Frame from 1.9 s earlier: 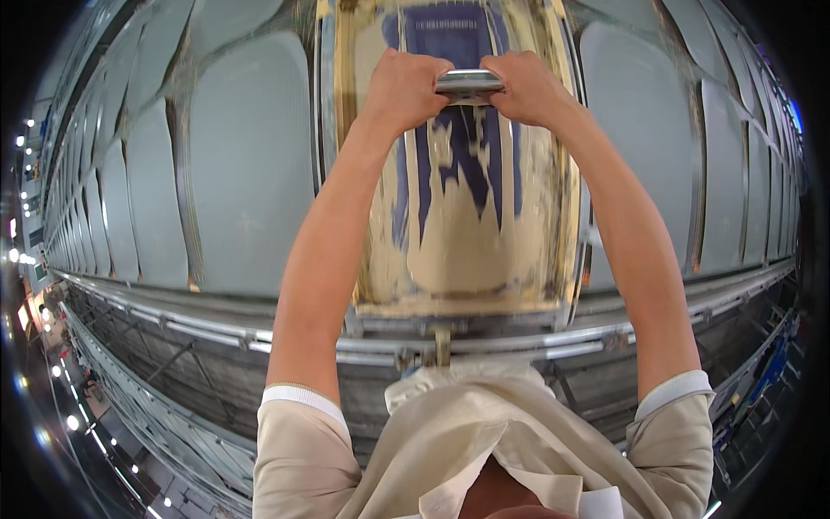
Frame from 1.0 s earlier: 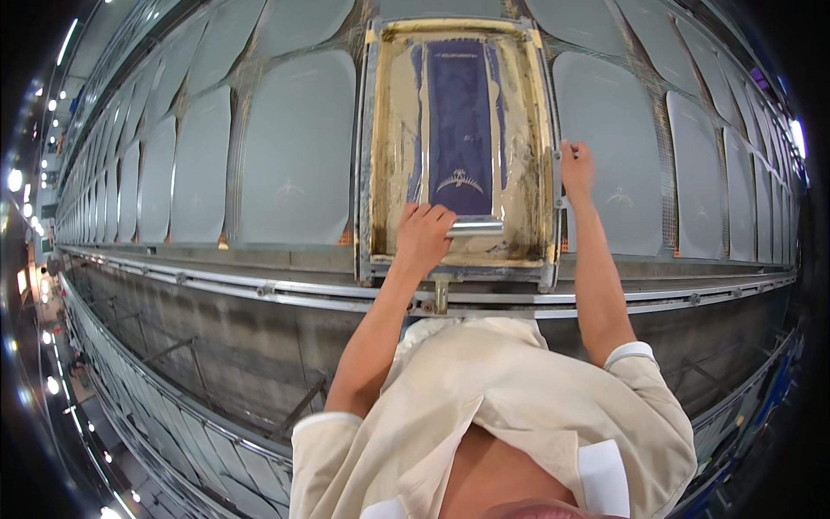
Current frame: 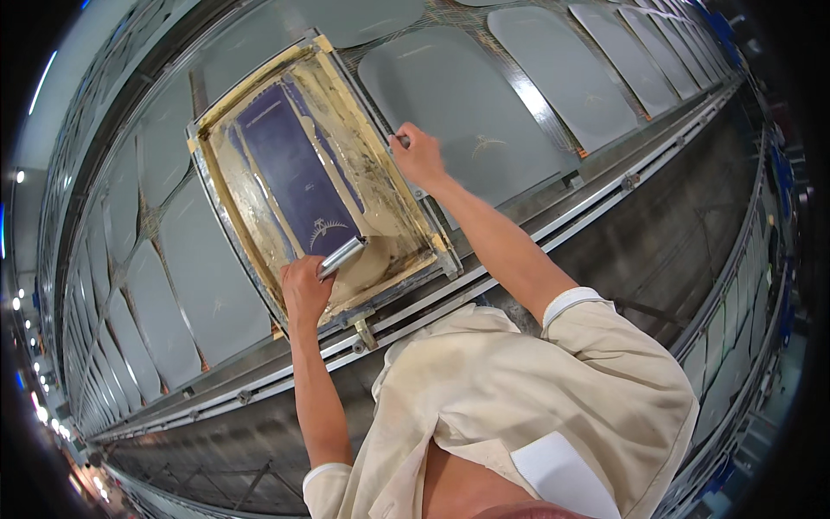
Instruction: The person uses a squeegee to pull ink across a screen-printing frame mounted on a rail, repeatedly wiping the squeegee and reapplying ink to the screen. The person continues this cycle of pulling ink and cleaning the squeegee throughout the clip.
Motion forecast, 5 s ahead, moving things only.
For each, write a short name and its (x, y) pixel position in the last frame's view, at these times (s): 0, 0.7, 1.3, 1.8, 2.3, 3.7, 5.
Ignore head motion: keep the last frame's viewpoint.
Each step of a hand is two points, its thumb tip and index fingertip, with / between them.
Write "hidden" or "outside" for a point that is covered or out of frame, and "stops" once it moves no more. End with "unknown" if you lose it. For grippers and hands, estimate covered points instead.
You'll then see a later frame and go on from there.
metal-handled squeegee: (333, 261) (359, 305) (300, 180) (275, 130) (258, 97) (261, 93) (361, 267)
left hand: (331, 271)/(324, 263) (345, 316)/(346, 302) (288, 195)/(288, 181) (266, 138)/(261, 131) (258, 111)/(253, 102) (256, 106)/(251, 97) (342, 285)/(340, 275)
right hand: (391, 137)/(400, 141) (397, 132)/(406, 133) (407, 142)/(417, 145) (316, 98)/(321, 77) (272, 104)/(274, 91) (274, 97)/(273, 87) (409, 124)/(419, 123)

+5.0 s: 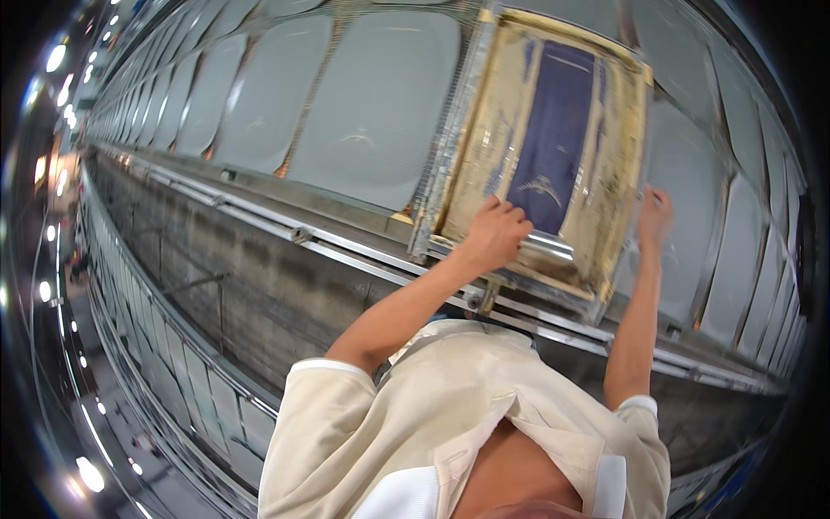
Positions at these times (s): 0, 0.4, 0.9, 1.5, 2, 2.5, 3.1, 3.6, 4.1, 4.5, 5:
metal-handled squeegee: (539, 244) (430, 197) (353, 216) (412, 50) (429, 4) (401, 102) (402, 84) (435, 4) (395, 129) (369, 178) (337, 168)
screen-printing frame with purple stencil: (545, 153) (457, 112) (406, 108) (410, 115) (417, 116) (417, 116) (417, 116) (417, 116) (417, 116) (415, 112) (382, 96)
left hand: (508, 239)/(518, 231) (408, 197)/(417, 187) (334, 214)/(343, 208) (391, 54)/(401, 42) (417, 13)/(418, 2) (384, 107)/(386, 97) (386, 90)/(384, 80) (420, 14)/(422, 3) (377, 136)/(378, 125) (356, 183)/(361, 169) (319, 172)/(323, 161)
right hand: (647, 188)/(649, 192) (567, 134)/(572, 145) (500, 119)/(506, 130) (491, 131)/(504, 133) (437, 15)/(445, 7) (414, 114)/(417, 105) (414, 94)/(419, 86) (441, 17)/(447, 10) (406, 140)/(409, 132) (494, 112)/(514, 114) (464, 96)/(475, 106)

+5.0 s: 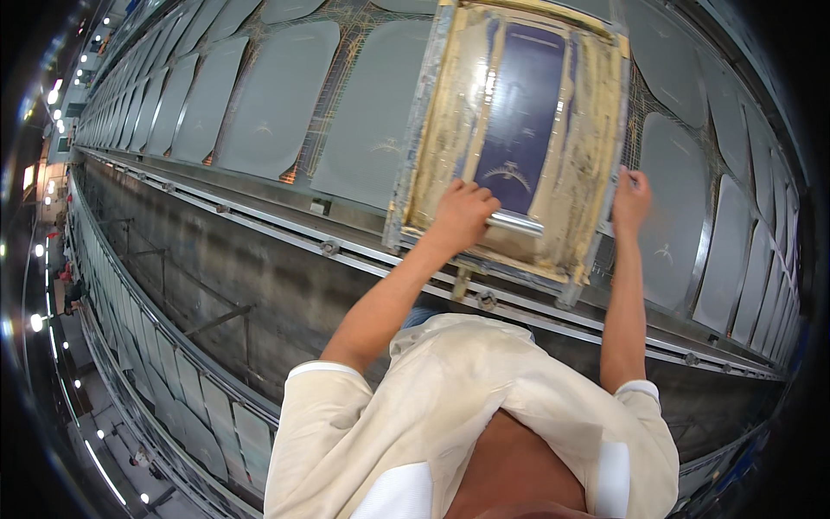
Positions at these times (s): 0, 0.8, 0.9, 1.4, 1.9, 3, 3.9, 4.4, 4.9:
metal-handled squeegee: (507, 221) (381, 220) (390, 195) (447, 37) (449, 34) (454, 26) (401, 187) (383, 222) (410, 132)
screen-printing frame with purple stencil: (516, 136) (429, 127) (426, 124) stops
left hand: (480, 221)/(491, 210) (360, 219)/(374, 209) (368, 194)/(382, 184) (428, 40)/(436, 29) (435, 41)/(436, 30) (437, 33)/(440, 21) (378, 185)/(386, 174) (361, 217)/(374, 208) (391, 136)/(396, 126)
right hand: (621, 169)/(622, 177) (519, 139)/(526, 148) (519, 142)/(527, 149) (462, 34)/(472, 17) (462, 46)/(469, 40) (464, 38)/(470, 32) (412, 200)/(417, 182) (483, 182)/(496, 172) (413, 145)/(427, 123)

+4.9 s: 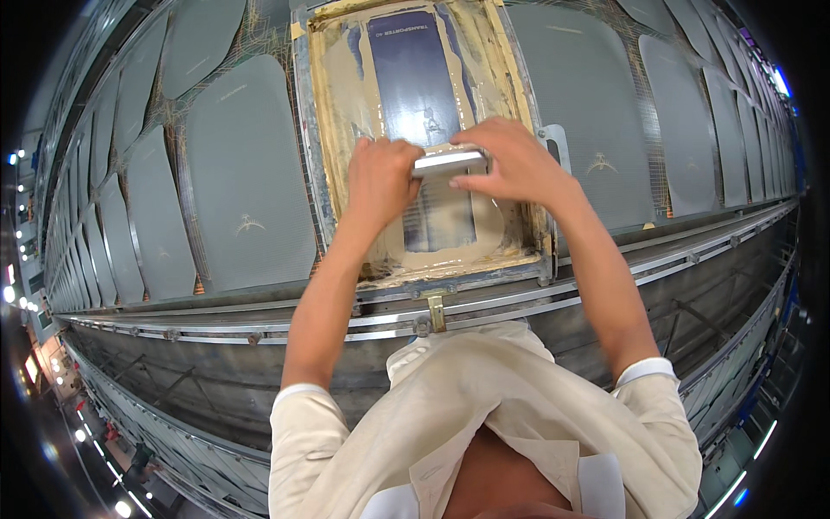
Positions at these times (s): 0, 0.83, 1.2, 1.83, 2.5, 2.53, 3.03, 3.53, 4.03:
metal-handled squeegee: (441, 162) (445, 232) (444, 275) (415, 71) (455, 141) (457, 167) (446, 252) (299, 268) (279, 281)
screen-printing frame with purple stencil: (425, 132) (425, 132) (428, 135) (418, 124) (433, 119) (429, 121) (414, 122) (293, 157) (289, 169)
left hand: (415, 175)/(417, 160) (423, 247)/(431, 227) (423, 285)/(434, 267) (387, 85)/(399, 67) (424, 147)/(433, 137) (428, 171)/(437, 161) (422, 266)/(425, 251) (287, 278)/(287, 266) (267, 289)/(272, 273)
right hand: (461, 180)/(459, 144) (481, 188)/(490, 155) (537, 108)/(545, 110) (550, 123)/(555, 129) (558, 120)/(560, 125) (556, 118)/(559, 122) (548, 98)/(549, 99) (394, 136)/(403, 132) (365, 168)/(377, 160)

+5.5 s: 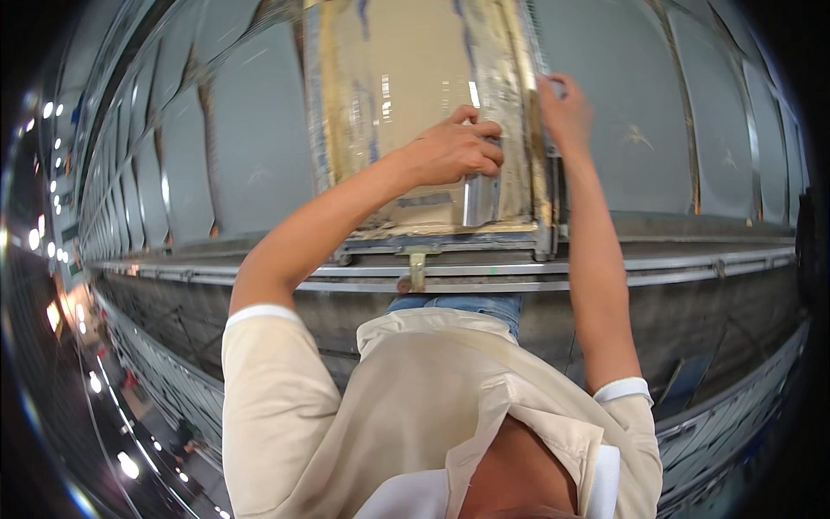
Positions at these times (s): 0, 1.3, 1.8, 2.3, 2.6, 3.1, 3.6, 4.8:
metal-handled squeegee: (482, 182) (408, 56) outside (434, 154) (436, 198) outside outside (427, 200)
screen-printing frame with purple stencil: (425, 101) (431, 95) (431, 95) (431, 95) (431, 95) (431, 95) (431, 95) (418, 85)
left hand: (466, 170)/(488, 175) (396, 66)/(389, 55) outside (409, 158)/(412, 147) (413, 201)/(414, 188) (389, 1)/outside (393, 13)/(392, 3) (394, 210)/(399, 199)
right hand: (535, 77)/(545, 78) (478, 16)/(489, 7) outside (464, 153)/(455, 140) (462, 201)/(455, 185) outside (426, 7)/outside (548, 63)/(558, 66)

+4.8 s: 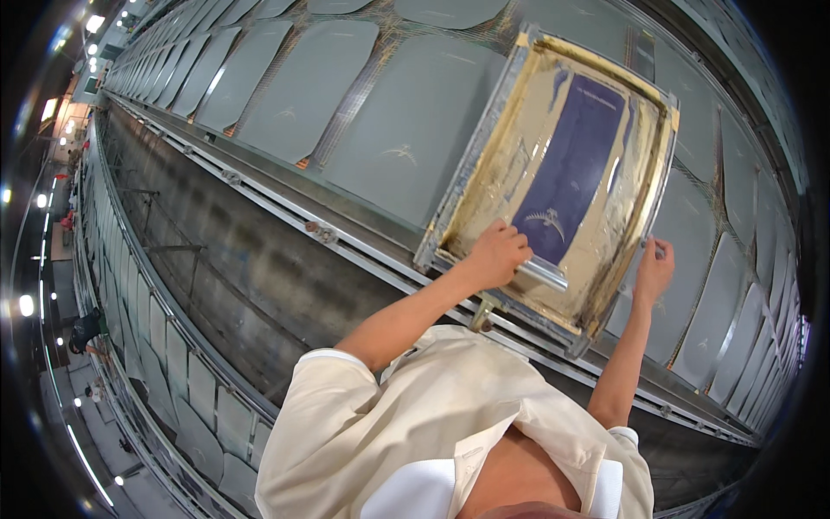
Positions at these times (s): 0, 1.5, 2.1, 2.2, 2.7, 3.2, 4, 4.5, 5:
metal-handled squeegee: (534, 270) (468, 59) (474, 56) (462, 81) (398, 193) (477, 47) (440, 127) (395, 191) (351, 167)
screen-printing frame with purple stencil: (560, 184) (441, 134) (441, 134) (441, 134) (441, 134) (441, 134) (441, 134) (435, 136) (402, 111)
left hand: (504, 261)/(516, 257) (454, 56)/(458, 50) (455, 65)/(460, 55) (443, 86)/(448, 76) (382, 187)/(386, 179) (461, 51)/(464, 41) (420, 127)/(424, 121) (378, 191)/(386, 182) (334, 168)/(342, 160)
right hand: (647, 234)/(649, 238) (506, 85)/(525, 77) (476, 73)/(486, 66) (469, 95)/(477, 88) (412, 203)/(416, 195) (483, 62)/(491, 56) (447, 139)/(454, 131) (522, 157)/(538, 163) (486, 127)/(493, 135)

